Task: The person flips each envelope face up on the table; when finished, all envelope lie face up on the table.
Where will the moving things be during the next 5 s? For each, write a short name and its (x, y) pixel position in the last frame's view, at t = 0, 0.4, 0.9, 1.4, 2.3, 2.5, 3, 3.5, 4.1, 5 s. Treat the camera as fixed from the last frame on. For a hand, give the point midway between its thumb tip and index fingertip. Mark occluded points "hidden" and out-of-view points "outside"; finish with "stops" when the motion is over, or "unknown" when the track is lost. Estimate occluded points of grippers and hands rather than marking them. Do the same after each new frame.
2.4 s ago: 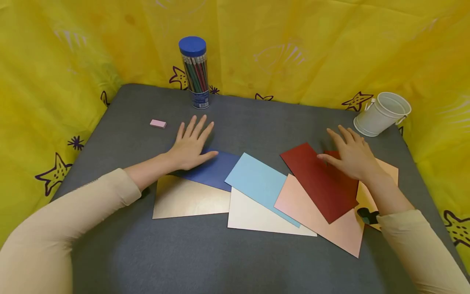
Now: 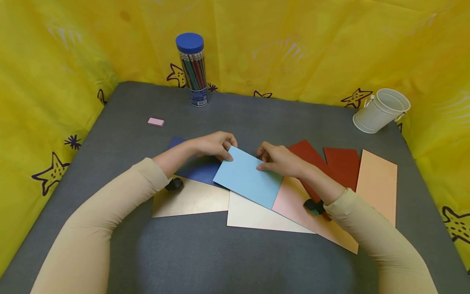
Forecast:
light blue envelope: (255, 180) (243, 171) (240, 161) (244, 151) (257, 128) (260, 123) (260, 118) (257, 116) (257, 109) (252, 108)
left hand: (232, 155) (217, 146) (211, 139) (210, 132) (215, 120) (217, 115) (218, 111) (218, 109) (219, 107) (216, 110)
right hand: (255, 162) (257, 162) (268, 157) (281, 154) (294, 132) (296, 127) (296, 120) (291, 117) (290, 114) (283, 115)

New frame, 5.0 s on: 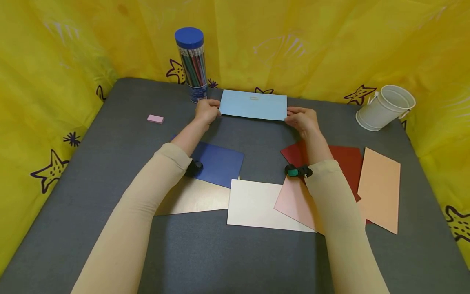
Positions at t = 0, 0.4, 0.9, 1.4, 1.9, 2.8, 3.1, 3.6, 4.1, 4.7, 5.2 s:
dark red envelope with pink seal: (299, 158) (299, 158) (299, 158) (299, 158) (299, 158) (299, 158) (320, 176) (320, 176) (320, 173) (305, 155) (290, 141)
left hand: (216, 107) (217, 108) (218, 108) (229, 103) (273, 119) (295, 147) (293, 150) (292, 151) (290, 143) (276, 131) (257, 121)
right hand: (285, 112) (284, 116) (285, 115) (290, 114) (304, 115) (319, 146) (317, 151) (318, 152) (316, 146) (311, 136) (314, 130)

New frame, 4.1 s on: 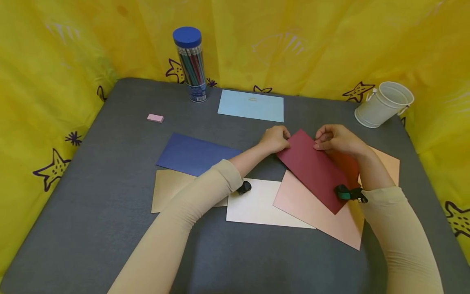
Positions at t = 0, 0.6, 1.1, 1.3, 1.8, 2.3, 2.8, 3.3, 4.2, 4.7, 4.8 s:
dark red envelope with pink seal: (318, 170) (303, 152) (288, 139) (281, 135) (264, 123) (261, 121) (261, 114) (257, 117) (253, 116) stops
left hand: (288, 141) (274, 129) (256, 119) (248, 117) (227, 112) (223, 114) (220, 109) (219, 110) (213, 107) (213, 113) (214, 113)
right hand: (315, 143) (309, 133) (312, 127) (312, 126) (300, 131) (297, 128) (296, 123) (294, 121) (289, 117) (285, 118) (284, 119)

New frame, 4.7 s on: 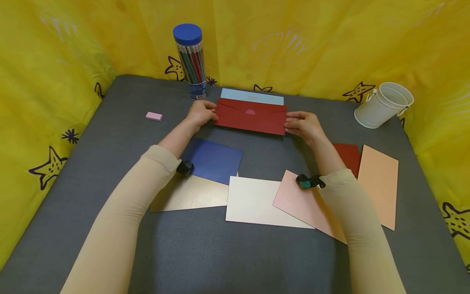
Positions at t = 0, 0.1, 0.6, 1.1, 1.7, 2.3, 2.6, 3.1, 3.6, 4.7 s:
navy blue envelope: (204, 158) (204, 158) (204, 158) (204, 158) (204, 158) (204, 158) (204, 158) (204, 158) (203, 158) (215, 145)
left hand: (213, 111) (214, 112) (214, 112) (214, 112) (213, 108) (215, 119) (216, 133) (207, 146) (204, 149) (202, 131)
right hand: (285, 118) (284, 119) (282, 120) (282, 121) (281, 119) (260, 128) (247, 136) (233, 152) (235, 158) (248, 137)

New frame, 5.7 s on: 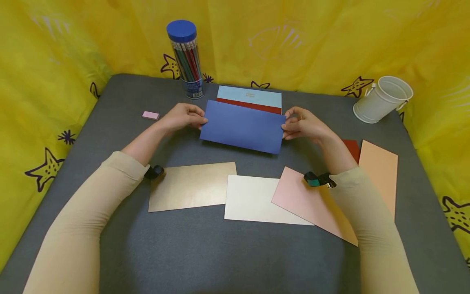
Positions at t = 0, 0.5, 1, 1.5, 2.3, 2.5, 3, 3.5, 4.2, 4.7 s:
navy blue envelope: (243, 127) (248, 126) (250, 122) (249, 121) (252, 113) (252, 112) (249, 122) (246, 126) (245, 130) (245, 132)
left hand: (202, 118) (207, 119) (207, 117) (206, 115) (206, 109) (206, 109) (206, 112) (205, 117) stops
right hand: (281, 121) (288, 123) (289, 122) (290, 123) (293, 118) (293, 117) (286, 118) (284, 121) (281, 127) (281, 130)

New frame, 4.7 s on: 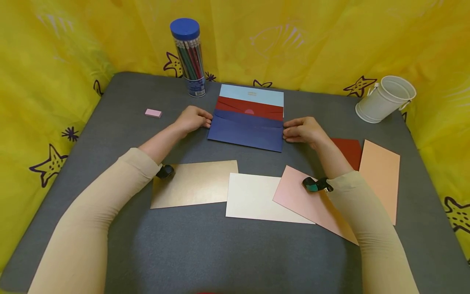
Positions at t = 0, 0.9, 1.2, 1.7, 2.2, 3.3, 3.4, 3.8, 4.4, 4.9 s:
metallic gold envelope: (195, 183) (195, 183) (195, 183) (195, 183) (195, 183) (195, 183) (195, 183) (197, 181) (207, 161) (223, 145)
left hand: (206, 118) (208, 119) (208, 118) (208, 118) (219, 139) (218, 168) (218, 168) (219, 166) (218, 146) (211, 130)
right hand: (283, 129) (281, 125) (281, 125) (281, 124) (270, 128) (230, 166) (230, 166) (231, 165) (240, 146) (259, 130)

